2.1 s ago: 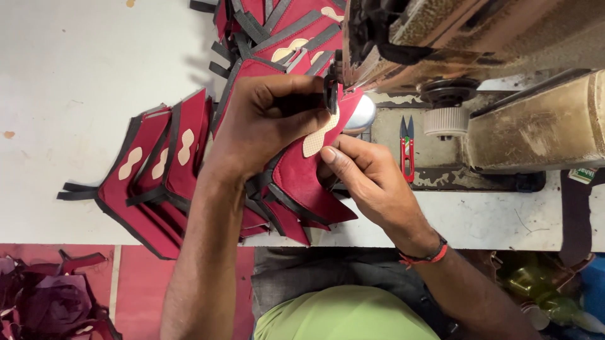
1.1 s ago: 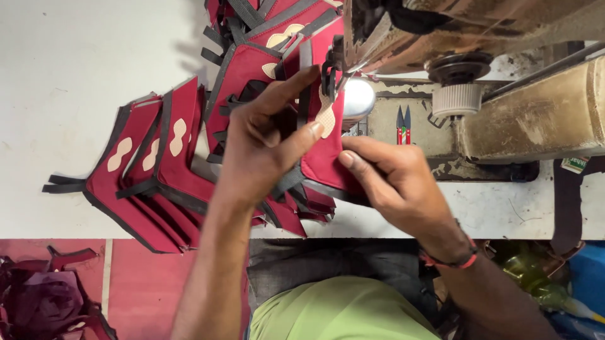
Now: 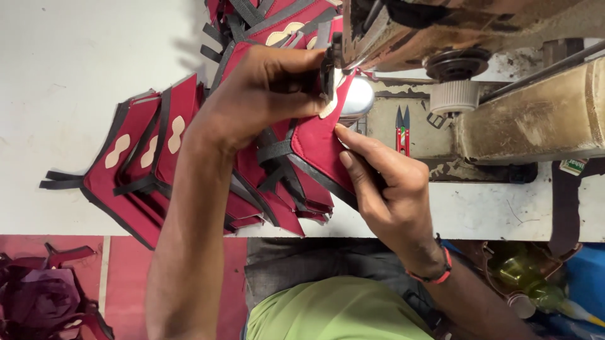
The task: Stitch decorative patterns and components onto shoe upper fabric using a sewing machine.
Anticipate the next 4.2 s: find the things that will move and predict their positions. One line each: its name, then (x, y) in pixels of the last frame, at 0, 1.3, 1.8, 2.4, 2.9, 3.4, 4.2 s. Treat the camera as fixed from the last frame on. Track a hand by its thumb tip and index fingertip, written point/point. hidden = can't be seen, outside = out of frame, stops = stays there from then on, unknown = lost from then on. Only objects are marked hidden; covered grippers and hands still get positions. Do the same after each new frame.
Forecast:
red shoe upper with cream appliqué: (320, 139) (346, 106) (358, 105) (371, 108) (306, 119) (303, 94) (322, 84)
left hand: (321, 111)/(347, 74) (321, 101)/(301, 36) (329, 101)/(313, 33) (343, 42)/(374, 36) (303, 127)/(311, 86) (298, 123)/(302, 94) (336, 129)/(322, 99)

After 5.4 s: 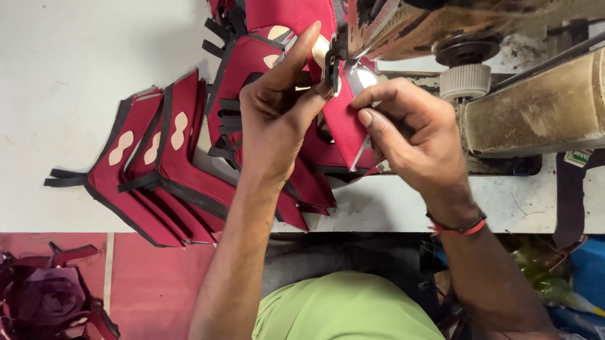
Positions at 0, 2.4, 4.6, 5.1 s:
red shoe upper with cream appliqué: (320, 61) (432, 88) (297, 78) (264, 94)
left hand: (328, 94)/(316, 33) outside (279, 36)/(286, 2) (255, 60)/(241, 28)
right hand: (362, 119)/(354, 109) (561, 113)/outside unknown

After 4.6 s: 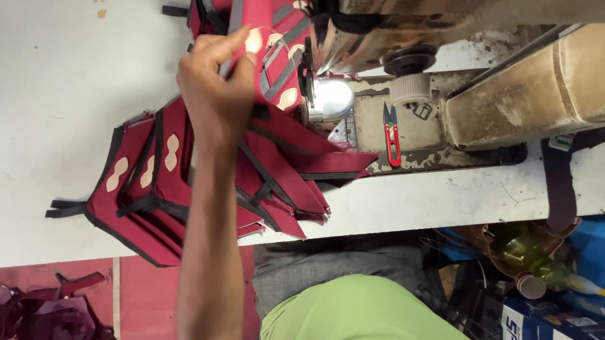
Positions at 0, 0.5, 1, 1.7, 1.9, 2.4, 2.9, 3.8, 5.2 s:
red shoe upper with cream appliqué: (262, 94) (238, 112) stops
red shoe upper with cream appliqué: (172, 181) (172, 181) (172, 181) (150, 187) (144, 187) (288, 194) (303, 167) (257, 160) (310, 152)
left hand: (244, 58)/(246, 28) (228, 82)/(212, 54) (172, 168)/(136, 143) (137, 167)/(118, 145) (147, 165)/(106, 144) (310, 194)/(266, 145) (294, 113)/(280, 79) (278, 119)/(282, 71) (296, 127)/(276, 85)

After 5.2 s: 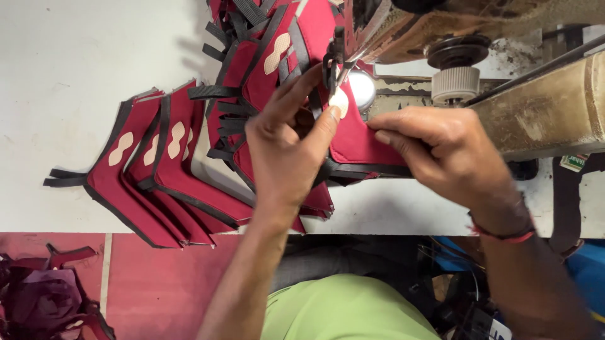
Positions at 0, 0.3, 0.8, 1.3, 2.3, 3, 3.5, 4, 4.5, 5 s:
red shoe upper with cream appliqué: (348, 140) (315, 137) (321, 128) (346, 107) (370, 98) (314, 104) (323, 78) (316, 65) (318, 65) (318, 58)
left hand: (338, 112)/(324, 65) (313, 111)/(335, 72) (325, 99)/(333, 36) (321, 98)/(306, 40) (322, 46)/(317, 50) (321, 102)/(327, 79) (320, 104)/(317, 80) (323, 118)/(322, 90) (336, 124)/(325, 95) (333, 120)/(326, 83)
right hand: (385, 141)/(373, 127) (338, 160)/(334, 142) (356, 146)/(345, 122) (398, 106)/(391, 90) (515, 148)/(526, 129) (378, 116)/(358, 89) (336, 165)/(343, 123) (336, 171)/(338, 130) (365, 157)/(363, 122) (363, 155)/(362, 125)

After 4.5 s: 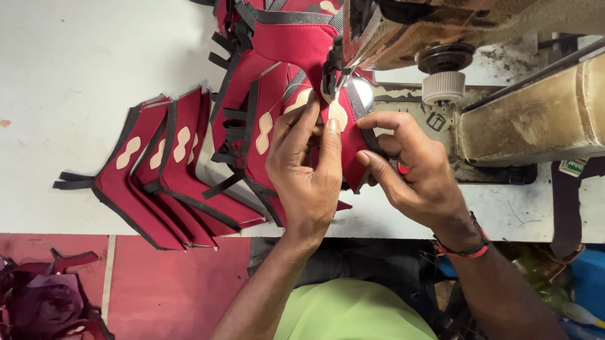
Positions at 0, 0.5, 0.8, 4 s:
red shoe upper with cream appliqué: (317, 71) (316, 64) (322, 70) (361, 98)
left hand: (334, 127)/(324, 99) (332, 123)/(324, 88) (323, 114)/(326, 94) outside/(326, 59)
right hand: (363, 159)/(361, 125) (361, 158)/(361, 129) (339, 164)/(339, 146) (604, 155)/outside

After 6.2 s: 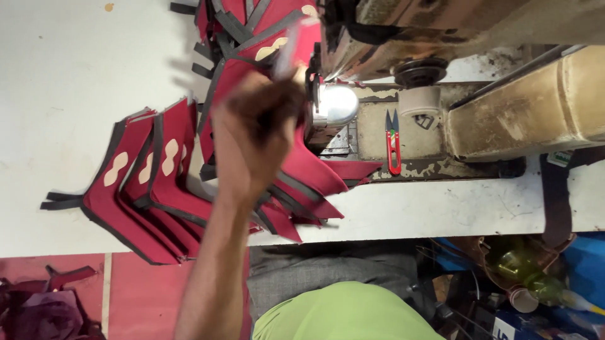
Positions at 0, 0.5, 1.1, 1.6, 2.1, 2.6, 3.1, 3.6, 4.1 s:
red shoe upper with cream appliqué: (288, 137) (261, 112) (239, 99) (239, 99) (239, 99) (239, 99) hidden hidden hidden
red shoe upper with cream appliqué: (169, 189) (169, 189) (169, 189) (280, 182) (312, 170) (278, 160) (265, 158) (278, 161) (320, 149)
left hand: (287, 98)/(299, 81) (253, 64)/(258, 42) (171, 171)/(139, 145) (283, 182)/(237, 134) (300, 121)/(286, 90) (287, 104)/(288, 72) (277, 119)/(286, 76) (274, 130)/(278, 84) (302, 132)/(279, 89)

